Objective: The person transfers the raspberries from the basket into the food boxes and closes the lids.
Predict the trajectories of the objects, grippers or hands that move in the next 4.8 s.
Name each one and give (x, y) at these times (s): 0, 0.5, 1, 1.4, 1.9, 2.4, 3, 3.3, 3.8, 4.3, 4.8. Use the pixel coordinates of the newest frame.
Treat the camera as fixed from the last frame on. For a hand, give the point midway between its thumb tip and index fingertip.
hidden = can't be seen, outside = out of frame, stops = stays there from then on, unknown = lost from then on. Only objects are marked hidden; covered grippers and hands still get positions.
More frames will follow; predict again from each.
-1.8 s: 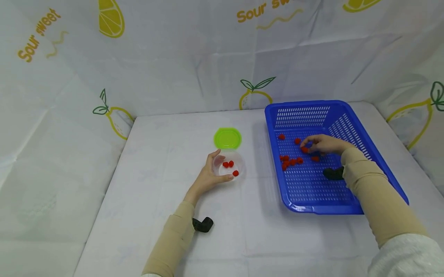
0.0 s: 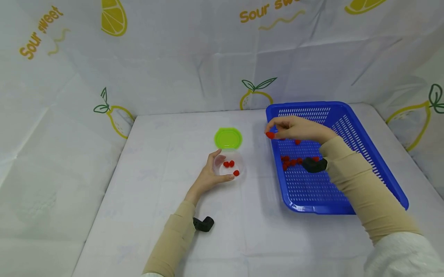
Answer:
red raspberry: (270, 135) (249, 137) (237, 143) (232, 150) (234, 156) (235, 159) (236, 160) (236, 160) (237, 168) stops
right hand: (275, 134) (253, 136) (242, 143) (237, 149) (239, 157) (240, 160) (240, 161) (240, 161) (241, 161) (239, 161) (242, 156)

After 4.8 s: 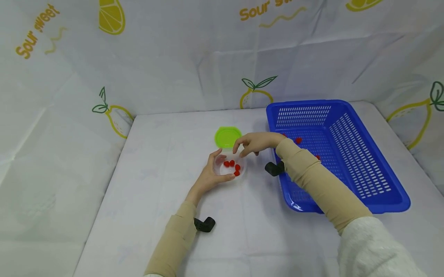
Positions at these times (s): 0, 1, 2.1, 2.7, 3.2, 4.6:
red raspberry: hidden (301, 160) (301, 160) (300, 160) (301, 160) (291, 141)
right hand: (242, 155) (288, 139) (307, 157) (307, 161) (308, 160) (295, 141)

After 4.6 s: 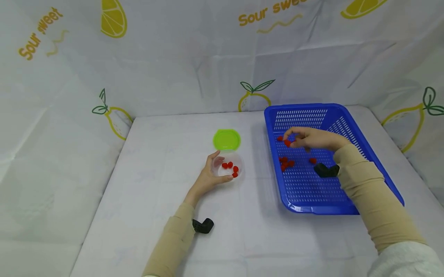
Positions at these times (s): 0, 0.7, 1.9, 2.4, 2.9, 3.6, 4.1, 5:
red raspberry: (288, 143) (255, 142) (223, 159) (223, 173) stops
right hand: (292, 143) (260, 142) (229, 160) (228, 163) (228, 162) (239, 153) (264, 139) (290, 152)

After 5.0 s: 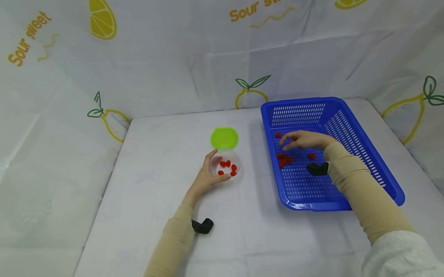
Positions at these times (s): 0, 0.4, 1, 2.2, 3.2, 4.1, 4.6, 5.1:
red raspberry: (284, 156) (284, 156) (283, 156) (285, 149) (265, 139) (229, 152) (229, 158) (231, 162)
right hand: (287, 149) (289, 155) (289, 157) (291, 150) (271, 140) (234, 153) (235, 159) (235, 159)

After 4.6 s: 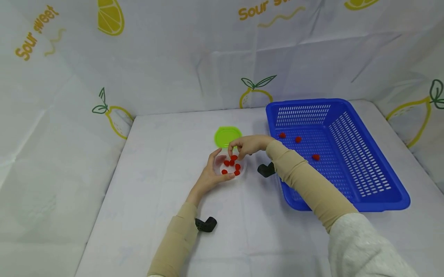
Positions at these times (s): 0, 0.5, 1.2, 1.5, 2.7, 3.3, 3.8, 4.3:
right hand: (239, 159) (240, 158) (238, 152) (246, 140) (315, 145) (322, 157) (321, 160) (319, 155)

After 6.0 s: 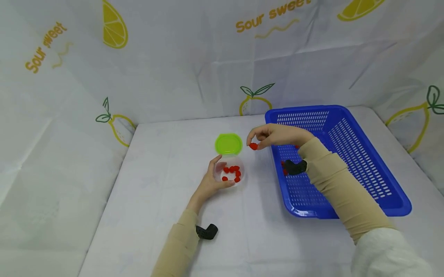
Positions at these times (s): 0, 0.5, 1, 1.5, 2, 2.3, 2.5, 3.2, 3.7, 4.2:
red raspberry: (253, 146) (235, 158) (233, 169) (233, 169) (232, 179) stops
right hand: (258, 147) (238, 159) (238, 169) (239, 170) (237, 170) (235, 170) (234, 169) (243, 156) (270, 144) (291, 148)

